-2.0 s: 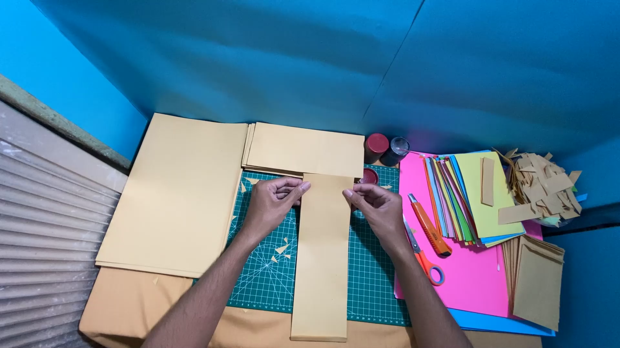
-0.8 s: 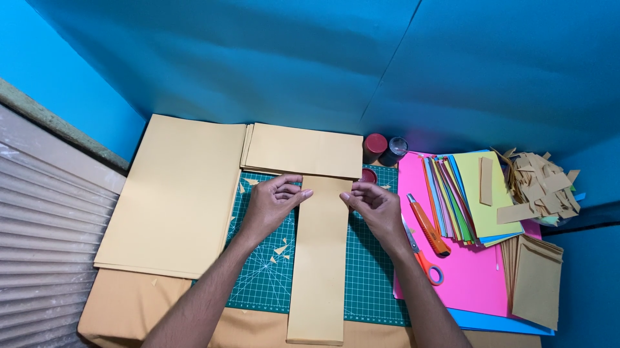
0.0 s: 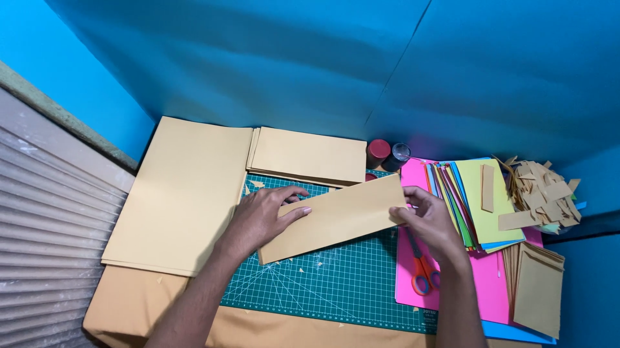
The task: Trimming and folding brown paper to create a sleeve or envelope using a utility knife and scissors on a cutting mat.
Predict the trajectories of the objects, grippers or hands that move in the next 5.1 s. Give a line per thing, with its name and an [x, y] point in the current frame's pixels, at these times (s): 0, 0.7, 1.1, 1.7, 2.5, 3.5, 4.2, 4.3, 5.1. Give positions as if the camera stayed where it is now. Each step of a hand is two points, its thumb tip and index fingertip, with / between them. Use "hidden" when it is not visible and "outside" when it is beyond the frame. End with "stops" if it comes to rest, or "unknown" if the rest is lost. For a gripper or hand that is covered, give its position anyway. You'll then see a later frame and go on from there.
long brown paper sleeve: [332, 218] [318, 214] [315, 213] stops
left hand: [304, 209]/[305, 193] [293, 217]/[264, 193] [283, 214]/[263, 190] [285, 214]/[263, 190] [285, 214]/[261, 190] [288, 214]/[262, 186] [287, 212]/[265, 190] stops
right hand: [392, 213]/[391, 193] [373, 224]/[383, 202] [370, 225]/[383, 202] [367, 225]/[381, 202] [366, 226]/[380, 202] [317, 235]/[316, 204] [356, 229]/[360, 203] [358, 228]/[361, 203] [359, 228]/[366, 202]

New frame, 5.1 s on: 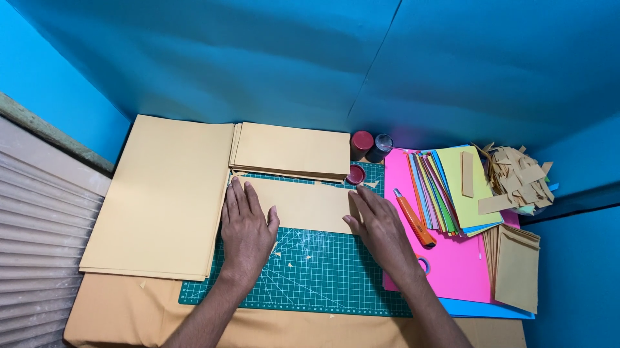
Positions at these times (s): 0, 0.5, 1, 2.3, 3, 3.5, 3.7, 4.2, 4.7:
long brown paper sleeve: [298, 206] [299, 206] [298, 205] [292, 204] [292, 204] [283, 203] stops
left hand: [273, 208]/[249, 186] [274, 208]/[250, 187] [275, 208]/[250, 188] [341, 221]/[337, 193] [338, 220]/[335, 194] [344, 198]/[333, 188] [336, 192]/[328, 191] [336, 190]/[330, 190] [334, 187]/[325, 187]
right hand: [345, 220]/[351, 194] [351, 213]/[360, 189] [347, 205]/[354, 189] [347, 202]/[349, 194] [343, 225]/[382, 193] [332, 232]/[343, 208] [331, 236]/[342, 210] [338, 236]/[347, 212] [334, 236]/[338, 219]

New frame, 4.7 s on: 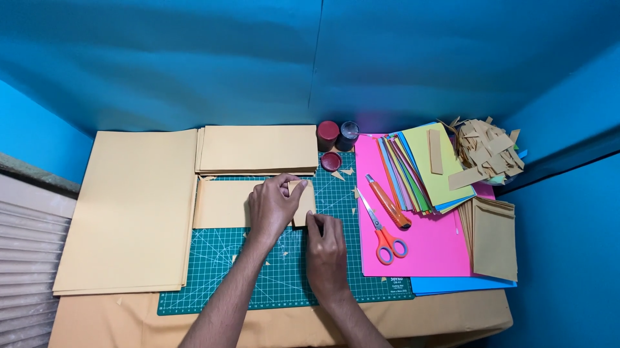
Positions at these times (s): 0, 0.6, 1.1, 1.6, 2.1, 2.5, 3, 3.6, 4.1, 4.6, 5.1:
right hand: [310, 230]/[311, 213] [305, 230]/[306, 215] [302, 234]/[304, 218] [305, 235]/[306, 220] [306, 235]/[306, 221] [309, 237]/[306, 221] [307, 240]/[304, 224] [306, 241]/[304, 224] [310, 246]/[302, 223] [306, 244]/[298, 218] [294, 245]/[296, 217]

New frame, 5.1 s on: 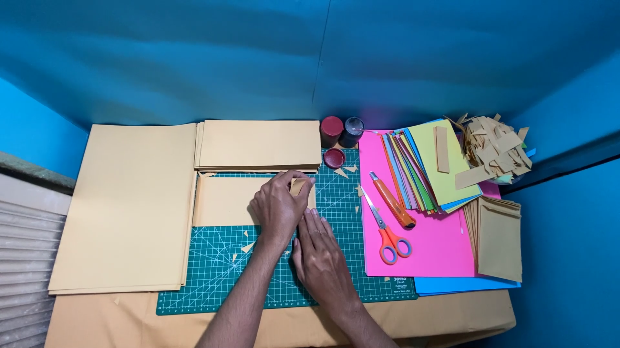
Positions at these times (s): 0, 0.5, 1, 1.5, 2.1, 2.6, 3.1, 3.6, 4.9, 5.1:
left hand: [313, 178]/[304, 180] [320, 188]/[302, 177] [314, 179]/[303, 178] [305, 201]/[312, 187] [317, 216]/[315, 185] [311, 207]/[315, 183] [306, 210]/[315, 182] [298, 218]/[304, 191] stops
right hand: [296, 243]/[298, 215] [290, 246]/[298, 216] [283, 250]/[292, 219] [281, 253]/[291, 219] [281, 254]/[294, 218] [275, 254]/[291, 218] [268, 263]/[289, 225] [299, 249]/[298, 227] [293, 252]/[299, 224] [294, 251]/[301, 223]

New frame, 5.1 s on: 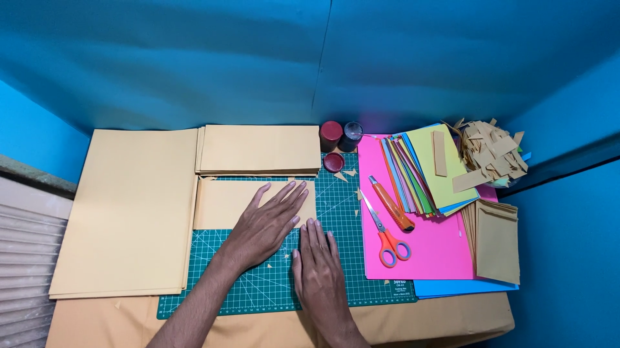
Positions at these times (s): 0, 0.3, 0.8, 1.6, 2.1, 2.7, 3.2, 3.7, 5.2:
left hand: [298, 222]/[308, 192] [298, 221]/[308, 191] [297, 222]/[308, 192] [298, 221]/[307, 190] [301, 219]/[309, 196] [300, 221]/[295, 184] [277, 211]/[277, 188] [280, 217]/[280, 194] [287, 208]/[293, 183]
right hand: [295, 255]/[303, 227] [295, 250]/[307, 219] [298, 252]/[308, 219] [300, 247]/[310, 216] [309, 213]/[308, 192] [298, 251]/[308, 218] [298, 232]/[311, 208] [291, 228]/[304, 216] [312, 219]/[316, 207]

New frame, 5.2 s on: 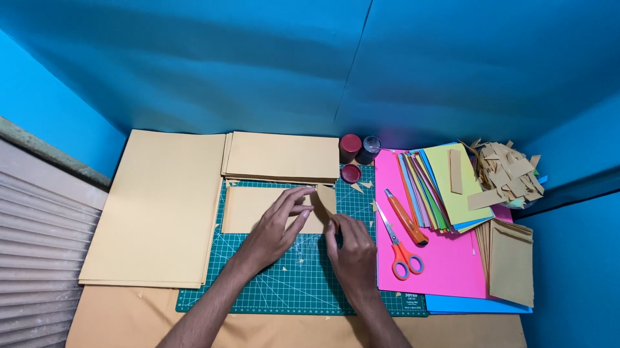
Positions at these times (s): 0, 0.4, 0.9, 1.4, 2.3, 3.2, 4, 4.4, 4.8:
long brown paper sleeve: [280, 210] [315, 234] [323, 241] [312, 257] [315, 268] [315, 271] stops
left hand: [308, 214]/[314, 191] [307, 212]/[304, 184] [308, 186]/[310, 180] [304, 196]/[303, 184] [296, 205]/[306, 198] [294, 215]/[301, 211] [292, 217]/[301, 213] [286, 220]/[302, 213] [285, 220]/[300, 214]
right hand: [330, 226]/[334, 215] [375, 208]/[372, 204] [352, 182]/[349, 175] [335, 201]/[336, 191] [338, 208]/[331, 202] [342, 217]/[333, 215] [342, 223]/[336, 217] [333, 225]/[327, 216] [310, 238]/[304, 213]

